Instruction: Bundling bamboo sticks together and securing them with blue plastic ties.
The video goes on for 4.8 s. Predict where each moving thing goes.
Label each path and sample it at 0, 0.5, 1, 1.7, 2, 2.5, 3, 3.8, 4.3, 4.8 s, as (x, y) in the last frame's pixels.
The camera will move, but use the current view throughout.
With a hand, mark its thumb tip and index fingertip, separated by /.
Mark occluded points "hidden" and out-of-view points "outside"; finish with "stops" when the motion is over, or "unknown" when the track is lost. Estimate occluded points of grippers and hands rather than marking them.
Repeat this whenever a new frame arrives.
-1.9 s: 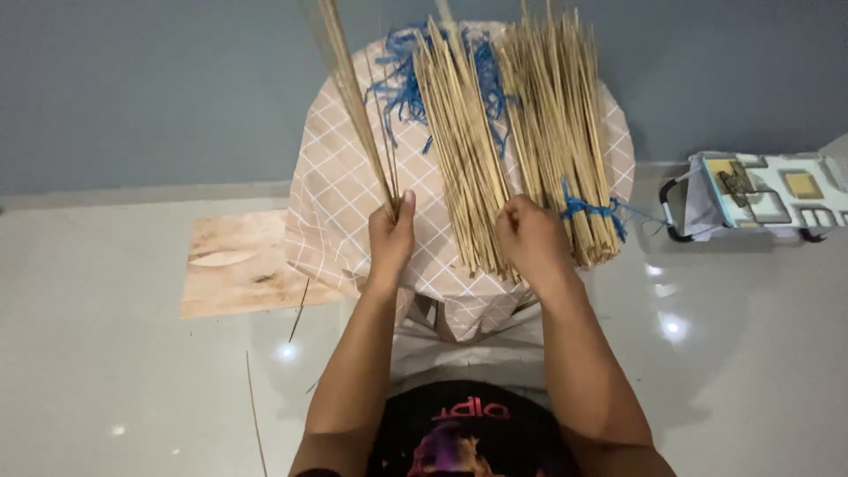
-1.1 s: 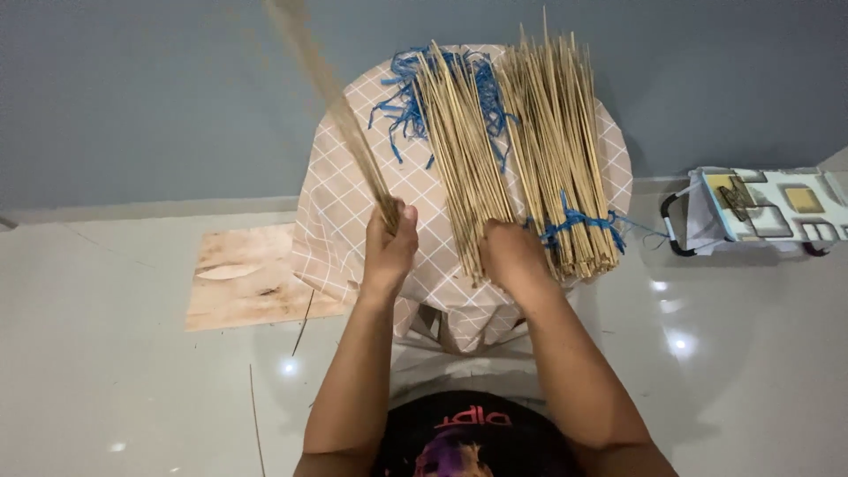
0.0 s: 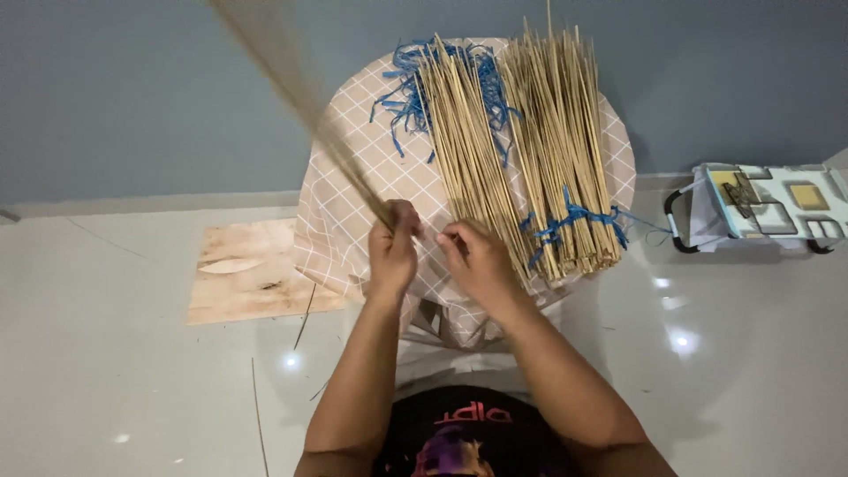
bundle of bamboo sticks: (311, 117) (359, 113) (360, 109) (213, 122) (303, 107) (318, 114) (394, 117) (313, 138) (393, 120) (554, 113)
left hand: (403, 205)/(415, 222) (423, 203)/(418, 233) (421, 204)/(414, 235) (395, 195)/(411, 210) (415, 196)/(407, 222) (415, 197)/(416, 228) (449, 210)/(449, 212) (467, 210)/(439, 211) (455, 216)/(467, 229) (488, 243)/(479, 243)
right hand: (443, 242)/(445, 238) (470, 241)/(471, 249) (477, 242)/(481, 240) (479, 221)/(485, 220) (509, 213)/(511, 216) (511, 215)/(509, 211) (487, 205)/(491, 188) (466, 223)/(470, 207) (475, 230)/(506, 193) (493, 228)/(498, 183)

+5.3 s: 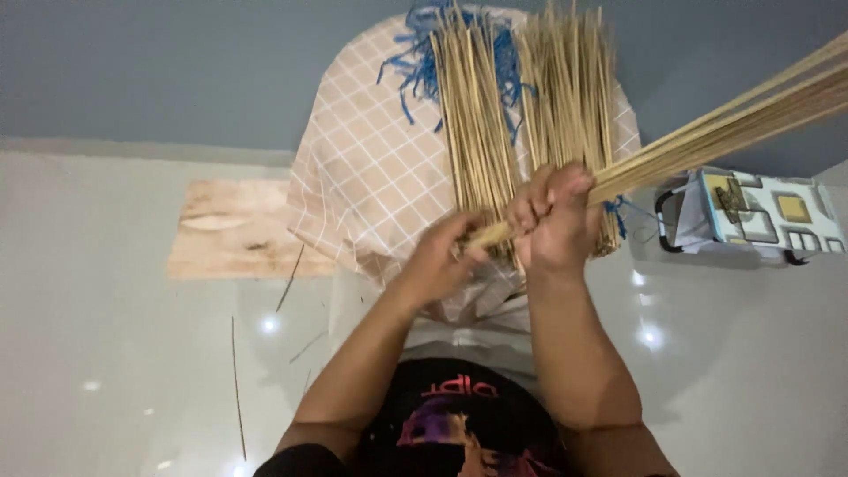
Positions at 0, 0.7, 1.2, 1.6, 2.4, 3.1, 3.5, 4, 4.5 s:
bundle of bamboo sticks: (662, 159) (527, 112) (527, 118) (252, 170) (245, 176) (328, 264) (341, 268) (336, 275) (343, 257)
left hand: (484, 252)/(485, 224) (458, 241)/(463, 225) (474, 274)/(442, 200) (333, 175)/(358, 220) (368, 222)/(387, 267) (438, 261)/(427, 241) (384, 236)/(378, 245) (366, 247)/(364, 262) (379, 226)/(374, 237)
right hand: (599, 180)/(561, 205) (464, 171)/(457, 192) (498, 203)/(490, 229) (477, 282)/(465, 245) (444, 302)/(447, 296) (478, 255)/(479, 247) (447, 106)/(448, 106) (455, 91)/(457, 92) (471, 0)/outside

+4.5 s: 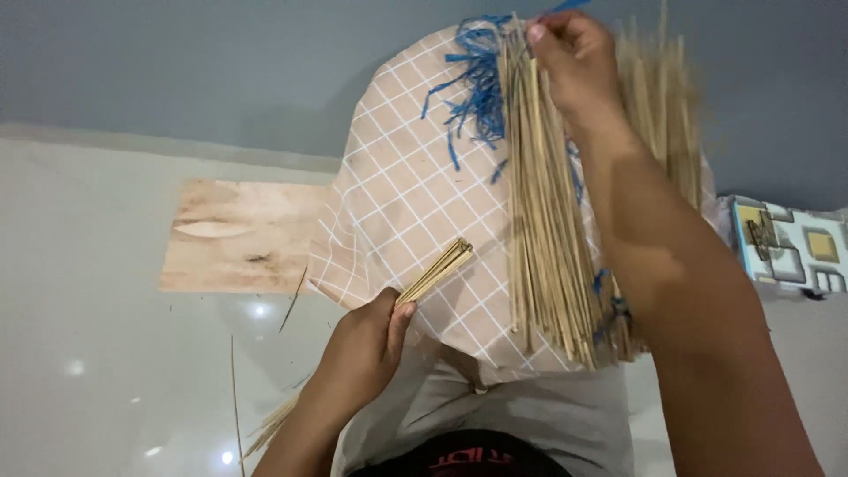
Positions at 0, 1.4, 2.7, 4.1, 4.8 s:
bundle of bamboo sticks: (364, 342) (448, 414) (457, 476) (517, 243) (523, 239)
blue plastic tie: (563, 8) (566, 392) (567, 475) (602, 417) (570, 368)
left hand: (411, 308)/(401, 314) (542, 389)/(575, 355) (536, 475)/(586, 445) (609, 427)/(618, 412) (556, 361)/(563, 348)
right hand: (537, 35)/(537, 29) (596, 405)/(580, 383) (578, 411)/(565, 412) (597, 419)/(584, 426) (602, 378)/(560, 351)

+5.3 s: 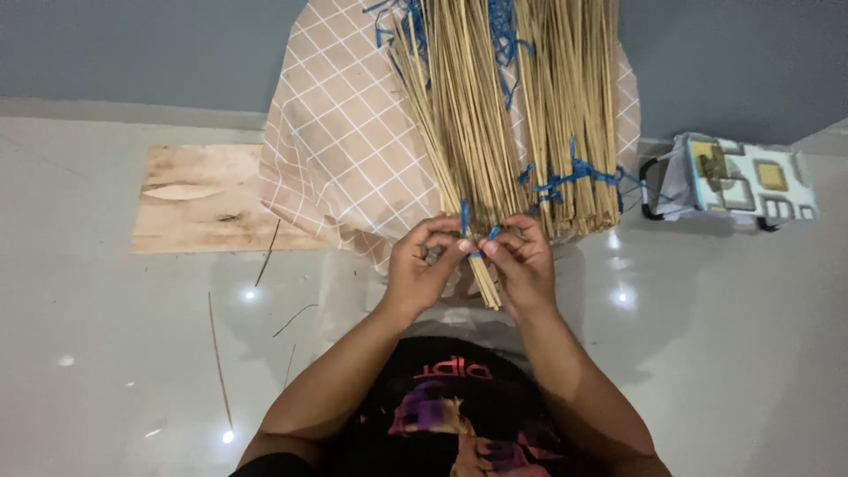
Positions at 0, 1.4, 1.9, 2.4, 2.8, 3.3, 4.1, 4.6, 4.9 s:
bundle of bamboo sticks: (444, 172) (448, 185) (444, 187) (398, 174) (405, 177) (418, 165) (444, 124) (595, 75) (608, 67)
blue plastic tie: (476, 249) (481, 279) (474, 280) (413, 243) (421, 256) (438, 253) (490, 273) (608, 167) (609, 156)
left hand: (470, 243)/(466, 226) (464, 274)/(465, 274) (454, 276)/(470, 270) (392, 238)/(392, 241) (405, 254)/(407, 255) (417, 255)/(419, 253) (432, 238)/(447, 226) (430, 247)/(438, 240) (442, 232)/(447, 222)
right hand: (487, 245)/(508, 226) (476, 268)/(470, 264) (473, 274)/(471, 266) (511, 252)/(511, 239) (439, 255)/(428, 258) (458, 259)/(446, 251) (499, 277)/(487, 255) (605, 175)/(602, 149) (607, 165)/(607, 141)

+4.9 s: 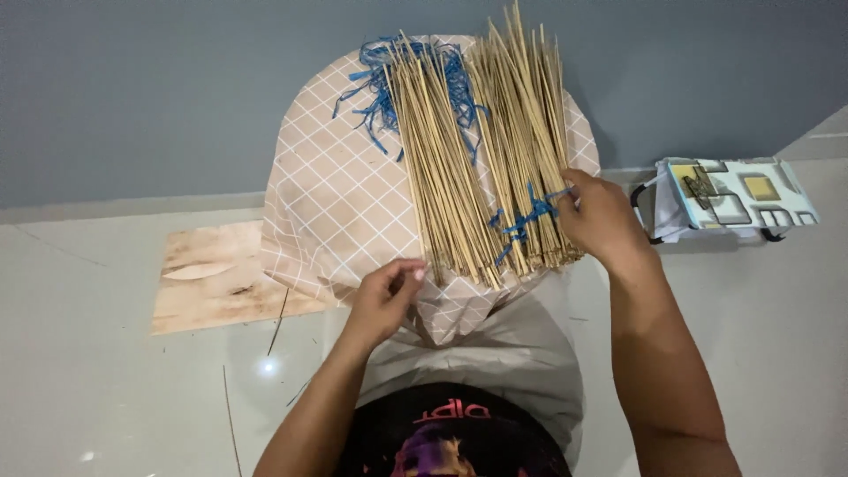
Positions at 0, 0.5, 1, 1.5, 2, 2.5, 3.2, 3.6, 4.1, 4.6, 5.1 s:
bundle of bamboo sticks: (541, 122) (525, 131) stops
bundle of bamboo sticks: hidden hidden (399, 200) (362, 173) (383, 158) (368, 157) (279, 188) (298, 179) (364, 173) (325, 141) (347, 141)
left hand: (422, 277)/(427, 267) (436, 232)/(415, 229) (398, 248)/(401, 241) (376, 247)/(384, 242) (401, 246)/(405, 246) (413, 241)/(418, 243) (346, 241)/(360, 233) (352, 239)/(365, 241) (418, 254)/(415, 254) (378, 200)/(384, 220) (386, 210)/(388, 237)
right hand: (563, 201)/(562, 180) (503, 242)/(515, 219) (445, 280)/(444, 269) (459, 242)/(471, 241) (481, 236)/(481, 228) (433, 268)/(431, 261) (419, 269)/(424, 270) (449, 261)/(453, 263) (415, 274)/(411, 275) (471, 231)/(474, 230) (469, 237)/(470, 232)

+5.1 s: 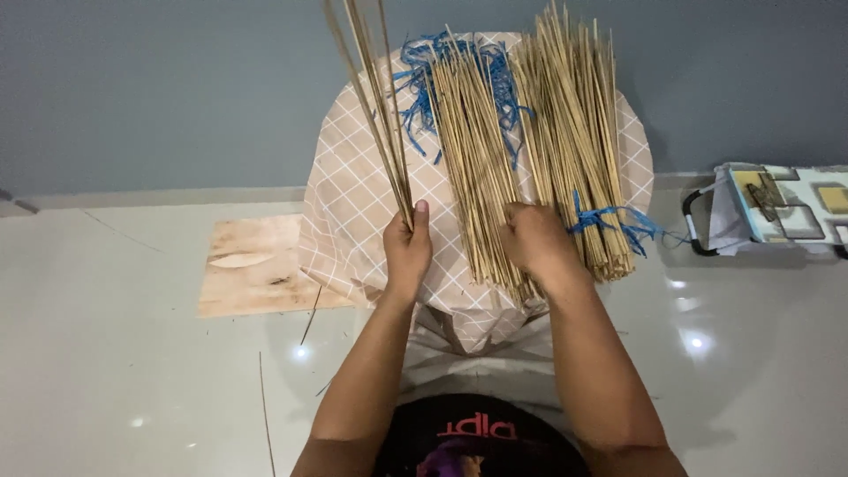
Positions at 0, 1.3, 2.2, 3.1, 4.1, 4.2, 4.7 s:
bundle of bamboo sticks: (384, 133) (329, 131) (403, 122) (504, 127) (395, 118) (398, 131) (394, 126)
left hand: (421, 204)/(422, 233) (417, 209)/(428, 202) (432, 219)/(427, 245) (467, 243)/(469, 214) (432, 224)/(437, 252) (435, 224)/(438, 255) (433, 221)/(428, 249)
right hand: (506, 236)/(507, 229) (480, 211)/(484, 192) (520, 211)/(522, 186) (452, 224)/(451, 213) (485, 231)/(503, 226) (490, 229)/(501, 228) (517, 208)/(516, 203)

